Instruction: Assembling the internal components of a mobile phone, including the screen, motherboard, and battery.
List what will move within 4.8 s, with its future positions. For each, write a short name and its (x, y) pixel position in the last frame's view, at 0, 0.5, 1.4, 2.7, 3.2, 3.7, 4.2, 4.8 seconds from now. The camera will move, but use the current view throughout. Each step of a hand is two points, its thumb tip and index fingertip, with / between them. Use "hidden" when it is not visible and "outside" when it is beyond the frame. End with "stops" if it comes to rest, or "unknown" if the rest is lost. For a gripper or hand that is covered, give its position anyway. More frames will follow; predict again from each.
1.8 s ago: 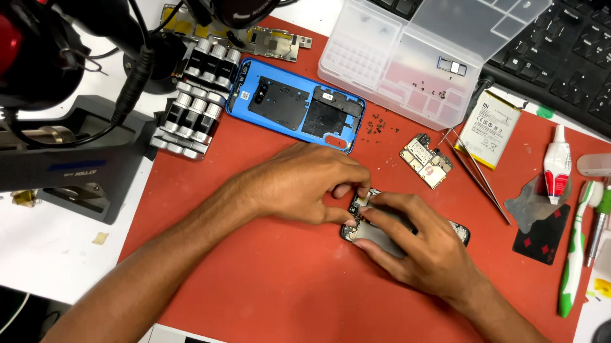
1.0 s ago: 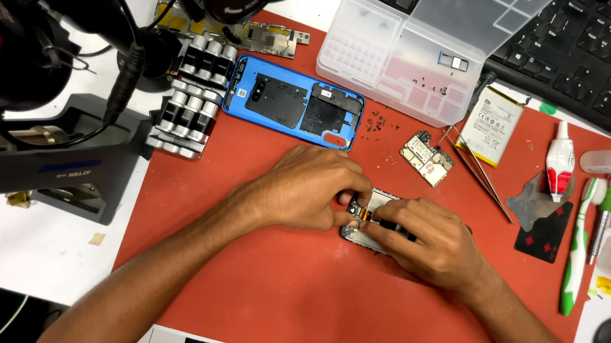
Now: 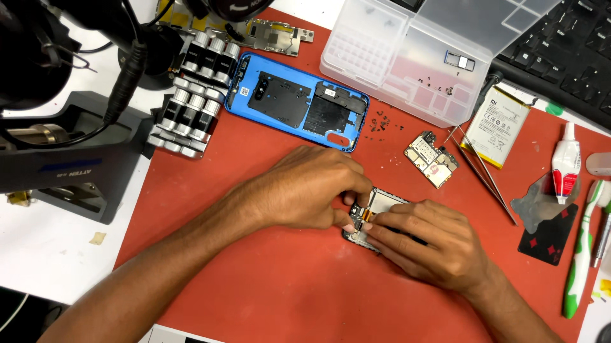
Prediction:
phone screen and chassis assembly: (408, 231) (407, 231) (401, 235) (412, 236) (437, 240) (427, 241) (419, 247) (416, 253)
phone motherboard: (432, 159) (432, 159) (432, 159) (432, 159) (432, 159) (429, 157) (428, 172) (430, 166)
left hand: (347, 225)/(351, 211) (350, 206)/(343, 209) (353, 208)/(351, 209) (349, 193)/(354, 202) (413, 261)/(435, 224) (399, 266)/(412, 223) (421, 278)/(423, 226) (436, 265)/(419, 214)
right hand: (368, 237)/(368, 228) (369, 238)/(361, 226) (365, 255)/(368, 218) (404, 232)/(401, 216) (462, 198)/(466, 197) (434, 179)/(457, 163) (441, 193)/(456, 159) (451, 182)/(462, 159)

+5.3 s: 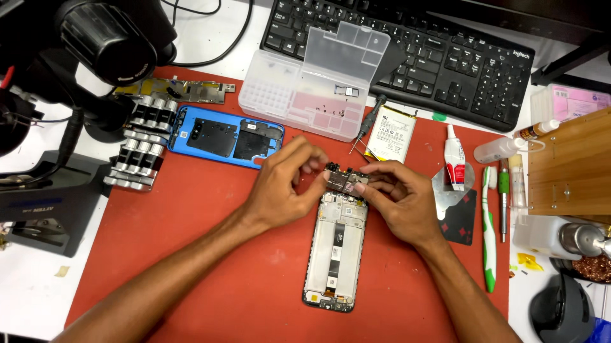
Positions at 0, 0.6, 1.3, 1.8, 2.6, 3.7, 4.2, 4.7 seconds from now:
phone motherboard: (346, 181) (354, 166) (354, 171) (357, 178) (349, 189) (344, 206) stops
left hand: (328, 177)/(327, 163) (372, 258)/(330, 190) (370, 235)/(332, 178) (358, 191)/(360, 168) (350, 189)/(349, 181) (335, 217)/(337, 220) (338, 221)/(356, 179) (338, 221)/(362, 179)
right hand: (355, 188)/(361, 169) (367, 176)/(374, 161) (367, 178)/(373, 161) (359, 194)/(372, 171) (362, 194)/(369, 173) (358, 213)/(360, 195) stops

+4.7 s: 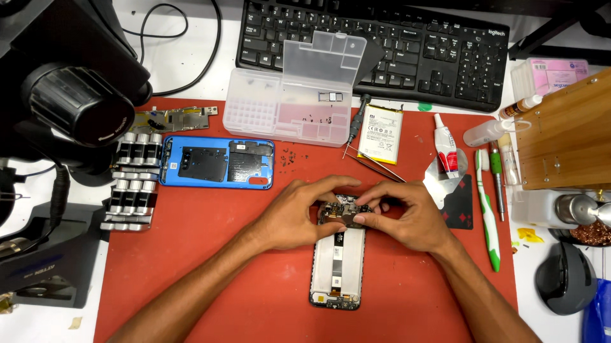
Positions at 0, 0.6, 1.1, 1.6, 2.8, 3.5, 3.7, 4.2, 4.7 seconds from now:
white phone battery with yellow edges: (380, 133) (380, 133) (380, 133) (380, 133) (380, 133) (380, 132) (380, 133) (387, 132) (397, 145)
left hand: (342, 229)/(359, 184) (339, 236)/(352, 195) (346, 229)/(362, 184) (346, 230)/(360, 187) (341, 231)/(351, 199) (340, 230)/(353, 203) (340, 228)/(353, 201) (339, 225)/(353, 203) (339, 224)/(343, 213)
right hand: (359, 218)/(358, 201) (355, 225)/(355, 208) (362, 217)/(361, 199) (362, 216)/(361, 198) (368, 187)/(370, 184) (386, 140)/(409, 110) (384, 141)/(406, 110) (394, 134)/(420, 107) (411, 139)/(432, 111)

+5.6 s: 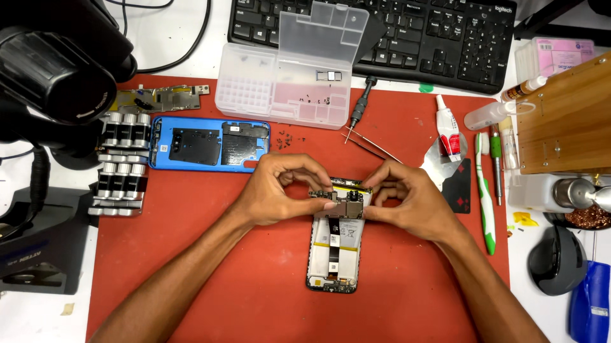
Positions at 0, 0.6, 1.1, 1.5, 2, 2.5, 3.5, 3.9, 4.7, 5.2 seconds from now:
white phone battery with yellow edges: (342, 217) (335, 245) stops
left hand: (330, 206)/(331, 182) (333, 203)/(333, 185) (334, 200)/(334, 183) (336, 196)/(337, 182) (336, 195)/(339, 189) (342, 195)/(344, 182) (318, 193)/(325, 187) (316, 195)/(322, 194) (323, 196)/(334, 181) (314, 198)/(334, 183)
right hand: (360, 215)/(367, 187) (350, 240)/(371, 217) (359, 235)/(362, 208) (358, 237)/(362, 207) (369, 227)/(372, 204) (369, 205)/(362, 183) (365, 206)/(360, 182) (364, 207)/(361, 183) (363, 208)/(359, 183) (363, 199)/(363, 184)

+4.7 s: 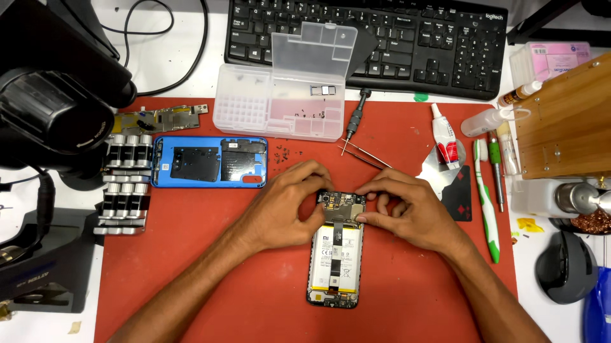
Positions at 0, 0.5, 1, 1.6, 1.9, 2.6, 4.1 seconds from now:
left hand: (321, 208)/(332, 193) (312, 211)/(332, 195) (309, 209)/(329, 195) (318, 223)/(342, 215) (321, 225)/(337, 220) (326, 227)/(342, 221) (322, 223)/(340, 221)
right hand: (362, 219)/(357, 193) (363, 210)/(363, 194) (355, 206)/(356, 193) (351, 205)/(359, 190) (359, 207)/(359, 194) (368, 215)/(363, 210) (367, 235)/(359, 225)

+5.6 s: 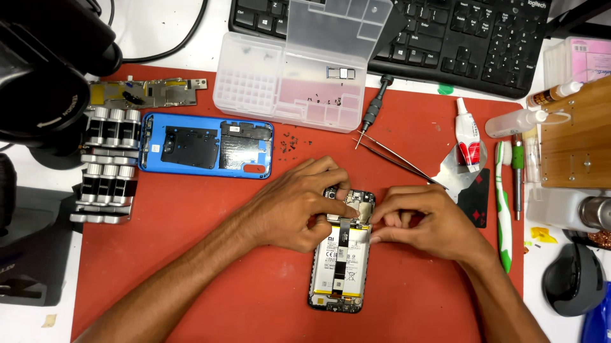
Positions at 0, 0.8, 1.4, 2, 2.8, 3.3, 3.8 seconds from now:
left hand: (322, 217)/(348, 220) (323, 213)/(331, 221) (326, 212)/(342, 215) (326, 213)/(332, 220) (337, 217)/(344, 211) (354, 221)/(361, 194) (364, 217)/(378, 174)
right hand: (368, 238)/(372, 227) (357, 251)/(359, 228) (345, 254)/(362, 224) (363, 247)/(361, 227) (379, 227)/(366, 232) (362, 243)/(370, 239) (364, 255)/(360, 227)

